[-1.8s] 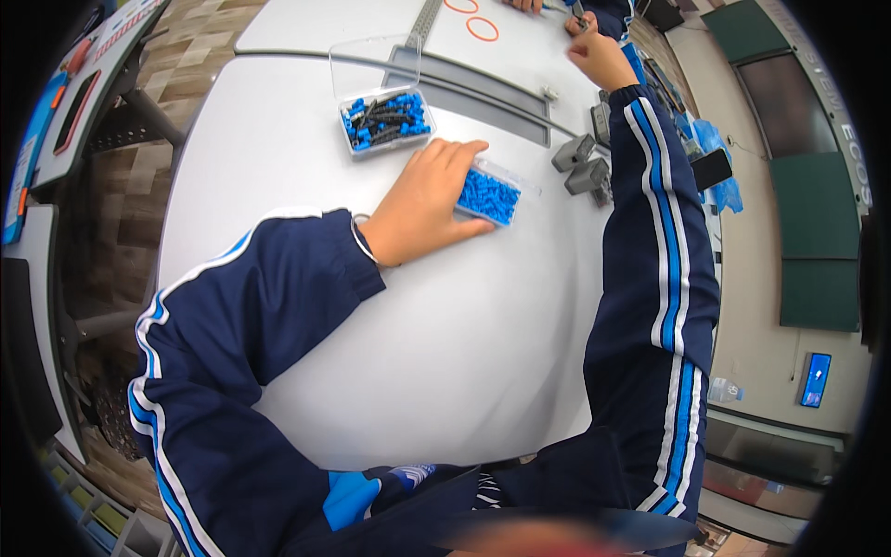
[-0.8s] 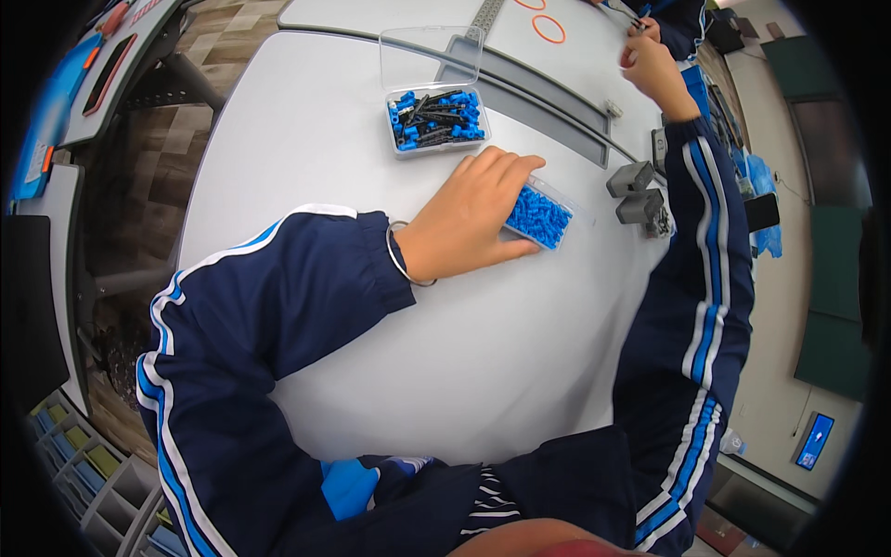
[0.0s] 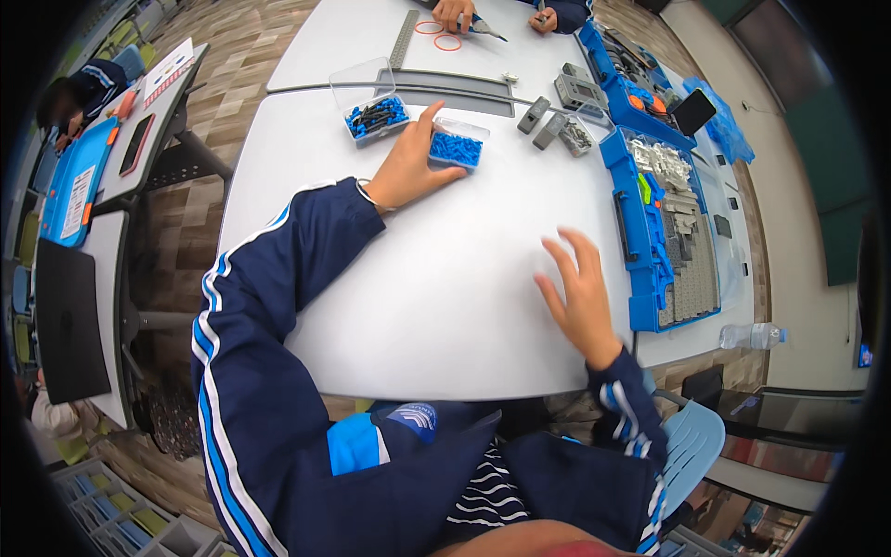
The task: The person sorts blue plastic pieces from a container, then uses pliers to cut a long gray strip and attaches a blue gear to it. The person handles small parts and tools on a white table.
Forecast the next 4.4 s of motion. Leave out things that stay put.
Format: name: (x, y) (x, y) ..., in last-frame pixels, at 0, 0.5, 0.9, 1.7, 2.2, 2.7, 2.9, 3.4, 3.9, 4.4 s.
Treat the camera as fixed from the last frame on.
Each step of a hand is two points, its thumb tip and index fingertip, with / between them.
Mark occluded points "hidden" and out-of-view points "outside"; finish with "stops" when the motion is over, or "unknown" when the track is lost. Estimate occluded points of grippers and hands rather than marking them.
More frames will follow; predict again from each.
small white connector block: (510, 78) (510, 78) (510, 78) (510, 78) (510, 78) (510, 78) (510, 78) (479, 115) (442, 162) (402, 217)
left hand: (462, 177)/(442, 103) (517, 60)/(520, 35) (511, 57)/(517, 47) (492, 23)/(492, 16) (374, 94)/(370, 80) (403, 101)/(391, 62) (467, 62)/(466, 41) (483, 75)/(495, 65) (424, 77)/(427, 66) (395, 217)/(408, 208)
right hand: (540, 277)/(550, 239) (566, 401)/(582, 385) (576, 414)/(587, 402) (569, 403)/(573, 397) (564, 397)/(569, 391) (561, 397)/(566, 390) (561, 396)/(565, 391) (559, 397)/(563, 393) (558, 398)/(558, 393) (461, 57)/(465, 48)

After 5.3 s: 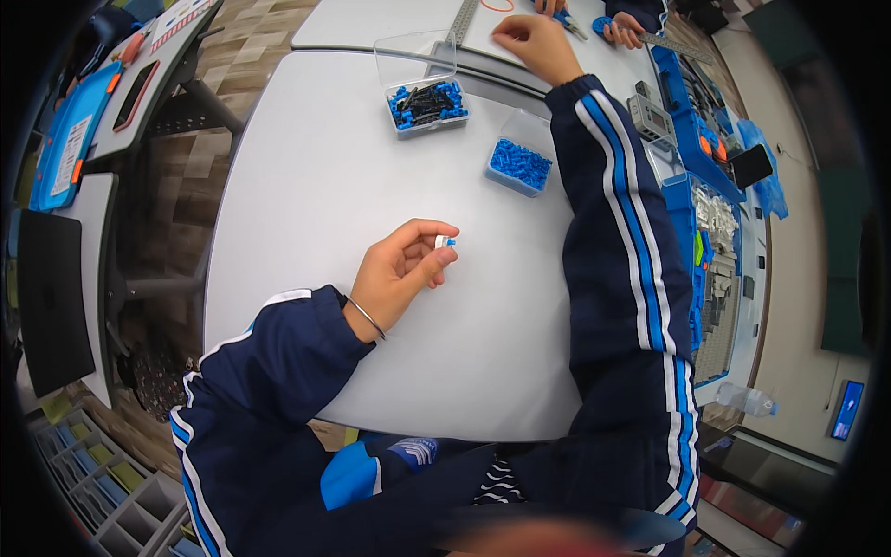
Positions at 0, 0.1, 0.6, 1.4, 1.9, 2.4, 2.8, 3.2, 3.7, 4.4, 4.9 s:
small clear box of blue pins: (519, 166) (519, 166) (519, 166) (519, 166) (519, 166) (519, 166) (519, 166) (519, 166) (526, 134) (531, 133) (522, 155)
small white connector block: (445, 244) (444, 246) (446, 258) (446, 270) (445, 267) (446, 254) (451, 251) (458, 257) (460, 262) (463, 266) (456, 261)
orange rubber bands: (497, 4) (497, 4) (509, 7) (493, 4) (490, 11) (605, 59) (698, 128) (660, 122) (662, 132) stops
left hand: (446, 253)/(455, 235) (446, 256)/(454, 235) (451, 267)/(455, 243) (452, 278)/(456, 248) (450, 277)/(454, 248) (450, 265)/(455, 241) (454, 264)/(459, 243) (461, 274)/(464, 252) (468, 281)/(473, 251) (467, 287)/(475, 260) (464, 277)/(470, 251)
right hand: (492, 40)/(496, 34) (520, 35)/(529, 34) (527, 2)/(532, 3) outside (488, 10)/(498, 14) (673, 55)/(681, 64) (710, 132)/(714, 130) (657, 118)/(661, 119) (520, 157)/(542, 77) (522, 151)/(529, 94) (525, 171)/(522, 131)

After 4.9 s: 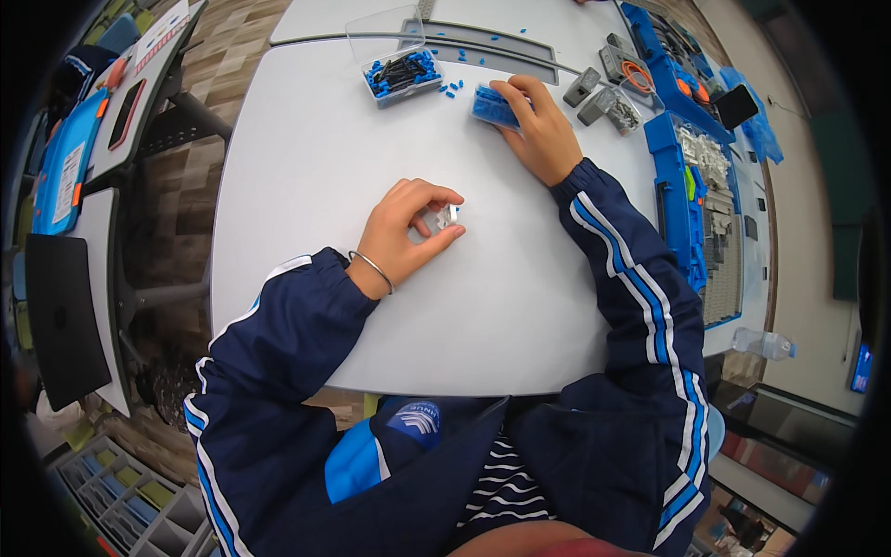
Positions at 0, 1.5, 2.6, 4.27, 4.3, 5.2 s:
small clear box of blue pins: (497, 107) (497, 122) (499, 119) (514, 122) (514, 117) (504, 119)
small white connector block: (447, 216) (453, 176) stops
left hand: (456, 229)/(458, 202) (409, 92)/(413, 69) (451, 94)/(451, 91) (506, 114)/(514, 106) (506, 114)/(514, 105) (423, 16)/(429, 11)
right hand: (505, 126)/(495, 87) (529, 114)/(517, 102) (546, 137)/(553, 135) (512, 122)/(526, 86) (512, 121)/(526, 84) (521, 34)/(517, 29)

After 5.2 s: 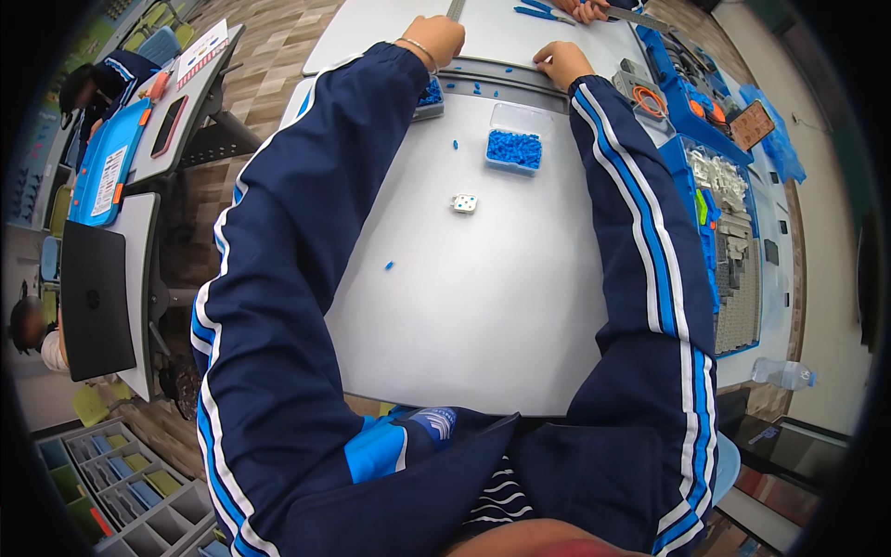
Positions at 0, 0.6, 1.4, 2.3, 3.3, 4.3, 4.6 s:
left hand: (444, 49)/(450, 44) (353, 303)/(368, 246) (361, 351)/(360, 345) (450, 145)/(455, 130) (436, 73)/(440, 72) (473, 65)/(465, 59) (471, 83)/(461, 75)
right hand: (539, 65)/(535, 59) (509, 68)/(505, 63) (521, 133)/(515, 127) (554, 136)/(544, 139) (547, 143)/(539, 145) stops

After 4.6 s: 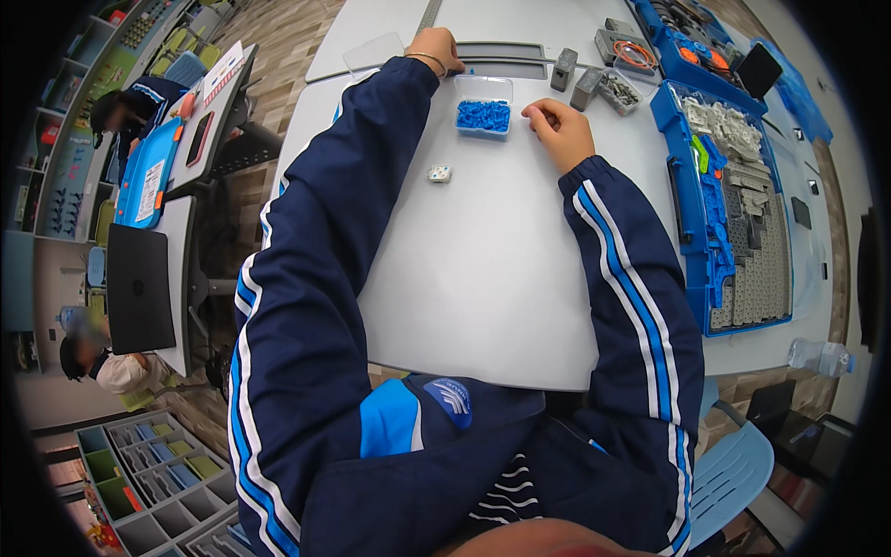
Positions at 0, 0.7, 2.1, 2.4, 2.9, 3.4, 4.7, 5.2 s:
left hand: (461, 67)/(450, 61) (458, 68)/(460, 65) (472, 57)/(461, 50) (474, 70)/(470, 59) (470, 83)/(469, 77) (417, 44)/(416, 39) (474, 67)/(472, 58) (464, 124)/(453, 93)
right hand: (530, 111)/(526, 115) (530, 110)/(525, 115) (527, 110)/(522, 113) (527, 109)/(521, 113) (526, 110)/(520, 113) (527, 108)/(522, 112) (526, 106)/(521, 108) (506, 133)/(514, 97)

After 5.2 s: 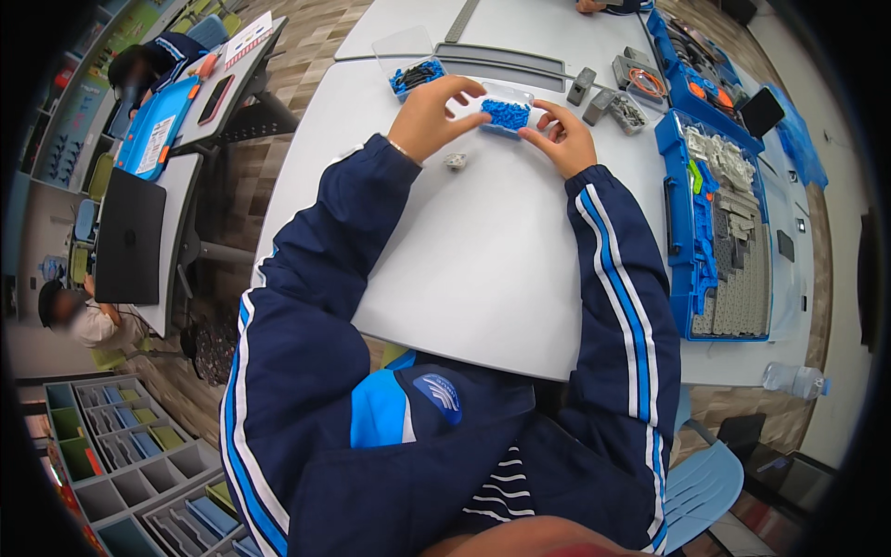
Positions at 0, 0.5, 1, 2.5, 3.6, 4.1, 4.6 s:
small white connector block: (457, 162) (457, 162) (457, 161) (492, 198) (511, 193) (496, 171) (492, 165)
long gray strip with blue gear: hidden hidden hidden (601, 6) (642, 11) (639, 187) (606, 206)
left hand: (484, 121)/(478, 91) (489, 139)/(486, 91) (467, 164)/(464, 145) (501, 196)/(495, 211) (522, 215)/(518, 215) (501, 173)/(505, 191) (500, 170)/(506, 193)
right hand: (519, 136)/(531, 104) (521, 131)/(527, 103) (539, 115)/(555, 102) (505, 190)/(507, 193) (669, 19)/(680, 22) (681, 252)/(682, 273) (631, 269)/(649, 279)

